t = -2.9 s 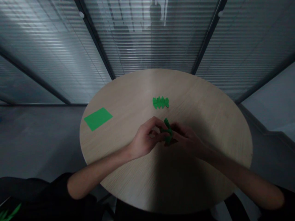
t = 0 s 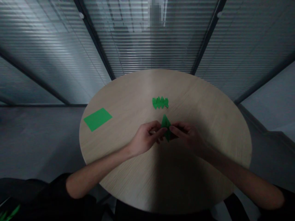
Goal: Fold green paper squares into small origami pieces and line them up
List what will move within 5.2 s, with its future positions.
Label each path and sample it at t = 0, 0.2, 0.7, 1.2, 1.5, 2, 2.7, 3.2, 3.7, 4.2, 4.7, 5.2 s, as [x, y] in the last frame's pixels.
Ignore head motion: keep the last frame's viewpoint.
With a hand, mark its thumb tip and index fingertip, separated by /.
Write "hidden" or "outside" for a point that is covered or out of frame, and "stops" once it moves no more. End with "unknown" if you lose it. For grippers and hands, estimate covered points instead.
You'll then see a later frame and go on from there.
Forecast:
folded green origami paper: [166, 127] [166, 128] [167, 129] [169, 134] [166, 135] stops
left hand: [168, 130]/[162, 135] [169, 131]/[162, 135] [169, 129]/[164, 135] [160, 139]/[167, 136] [160, 145]/[166, 138] [157, 154]/[164, 137] [160, 149]/[162, 138] [164, 139]/[165, 140] [163, 139]/[166, 139] [164, 137]/[164, 138] [162, 138]/[164, 138] [162, 136]/[161, 137]
right hand: [169, 127]/[166, 131] [168, 128]/[167, 133] [168, 127]/[167, 132] [168, 131]/[163, 133] [168, 131]/[164, 130] [173, 147]/[164, 137] [179, 146]/[168, 136] [175, 141]/[168, 138] [169, 139]/[165, 139] [169, 136]/[167, 138] stops

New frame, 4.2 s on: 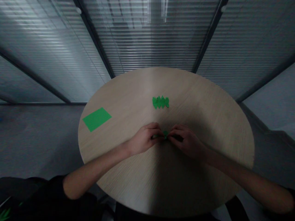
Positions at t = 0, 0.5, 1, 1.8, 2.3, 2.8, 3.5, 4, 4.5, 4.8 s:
left hand: [164, 138]/[165, 138] [163, 139]/[164, 139] [162, 137]/[161, 138] [162, 137]/[161, 138] [162, 137]/[161, 137] [162, 135]/[164, 133] [162, 136]/[165, 132] [161, 137]/[164, 133] [161, 137]/[163, 137] [162, 138]/[162, 138]
right hand: [169, 137]/[168, 139] [168, 138]/[167, 139] [168, 137]/[169, 138] [168, 136]/[170, 137] [168, 136]/[171, 137] [168, 135]/[171, 134] [169, 136]/[166, 133] [169, 136]/[167, 134] [170, 135]/[169, 135] [169, 138]/[168, 137]

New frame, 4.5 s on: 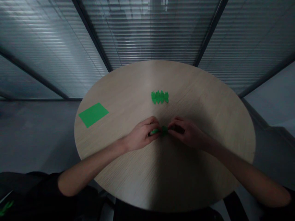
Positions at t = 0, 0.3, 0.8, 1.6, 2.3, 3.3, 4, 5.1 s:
left hand: [160, 133]/[162, 133] [161, 133]/[161, 134] [161, 134]/[161, 134] [161, 133]/[160, 131] [160, 131]/[162, 130] [160, 130]/[162, 128] [167, 131]/[164, 133] [161, 135]/[161, 134]
right hand: [169, 131]/[169, 131] [168, 133]/[168, 133] [166, 133]/[167, 134] [166, 133]/[168, 134] [164, 132]/[166, 131] [166, 133]/[164, 129] [167, 129]/[166, 127] [169, 137]/[165, 133]

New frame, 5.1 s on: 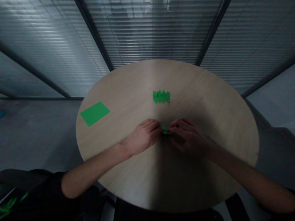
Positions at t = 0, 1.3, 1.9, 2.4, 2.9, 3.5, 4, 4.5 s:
left hand: [163, 134]/[162, 134] [162, 132]/[160, 136] [162, 132]/[161, 135] [161, 131]/[161, 134] [163, 131]/[160, 135] [162, 131]/[159, 135] [161, 130]/[162, 128] [162, 132]/[165, 132]
right hand: [171, 137]/[166, 132] [169, 133]/[168, 135] [169, 132]/[170, 135] [168, 133]/[170, 135] [168, 132]/[171, 135] [168, 133]/[172, 134] [168, 132]/[170, 124] [169, 130]/[167, 125]

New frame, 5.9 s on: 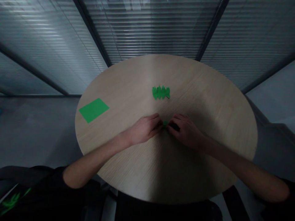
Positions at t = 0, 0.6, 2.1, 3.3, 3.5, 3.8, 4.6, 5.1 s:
left hand: [162, 127]/[162, 128] [162, 126]/[160, 129] [163, 126]/[158, 127] [161, 125]/[159, 125] [162, 124]/[159, 125] [161, 125]/[159, 124] [160, 124]/[164, 124] [161, 123]/[163, 122]
right hand: [168, 127]/[169, 129] [168, 127]/[170, 128] [168, 127]/[170, 128] [166, 126]/[167, 123] [165, 126]/[168, 124] [165, 126]/[169, 125] [167, 124]/[164, 121] [168, 123]/[167, 125]

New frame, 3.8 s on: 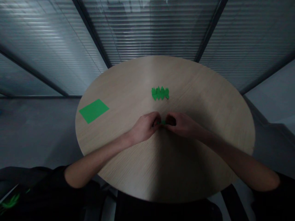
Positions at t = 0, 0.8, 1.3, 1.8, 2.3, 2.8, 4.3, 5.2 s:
folded green origami paper: [163, 123] [164, 122] [164, 122] [165, 121] [165, 123] [165, 125] [165, 129] [165, 128]
left hand: [160, 125]/[159, 124] [159, 124]/[163, 124] [160, 123]/[162, 122] [161, 122]/[161, 121] [160, 121]/[158, 125] [163, 123]/[159, 125] [162, 132]/[163, 130] [161, 130]/[163, 129]
right hand: [165, 126]/[168, 125] [166, 124]/[163, 121] [167, 123]/[166, 125] [168, 120]/[168, 122] [166, 121]/[167, 122] [165, 123]/[165, 125] [167, 124]/[168, 125] [167, 131]/[167, 132]

